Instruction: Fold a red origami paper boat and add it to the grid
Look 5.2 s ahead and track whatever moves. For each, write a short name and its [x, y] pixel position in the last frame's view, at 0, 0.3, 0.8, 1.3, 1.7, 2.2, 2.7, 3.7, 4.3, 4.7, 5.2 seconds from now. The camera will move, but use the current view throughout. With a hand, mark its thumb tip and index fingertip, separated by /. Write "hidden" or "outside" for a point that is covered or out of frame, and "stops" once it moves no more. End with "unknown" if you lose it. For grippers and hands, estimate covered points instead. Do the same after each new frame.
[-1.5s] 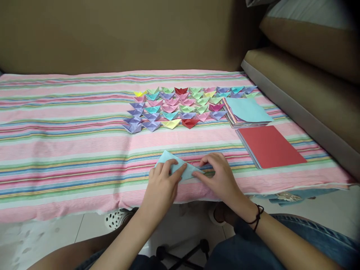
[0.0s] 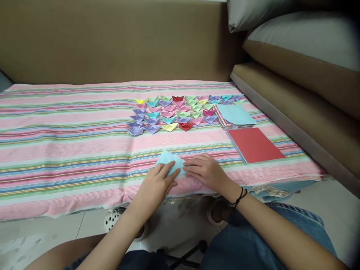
light blue folded paper: [172, 163] [170, 164] [181, 164] [181, 167] [183, 176] [185, 178] [186, 178] [182, 177] [181, 176] [180, 176] [179, 173]
left hand: [175, 182]/[181, 171] [171, 191]/[172, 188] [177, 171]/[173, 163] [179, 174]/[170, 153] [174, 170]/[178, 158] [176, 175]/[179, 173] [180, 182]/[182, 168] [174, 178]/[184, 167] [176, 177]/[185, 165] [173, 179]/[181, 168] [178, 188]/[182, 179]
right hand: [186, 173]/[184, 171] [188, 172]/[184, 173] [188, 166]/[187, 170] [189, 169]/[191, 159] [191, 172]/[193, 156] [194, 174]/[186, 170] [197, 169]/[184, 167] [190, 182]/[189, 178] [188, 175]/[189, 177] [183, 167]/[188, 170] [181, 167]/[188, 168]

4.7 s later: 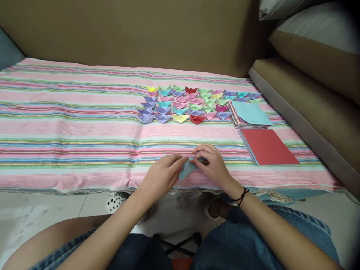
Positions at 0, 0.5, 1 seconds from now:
left hand: [181, 169]/[189, 160] [184, 178]/[189, 171] [184, 178]/[191, 164]
right hand: [191, 159]/[196, 163] [189, 159]/[196, 160] [194, 160]/[198, 147]

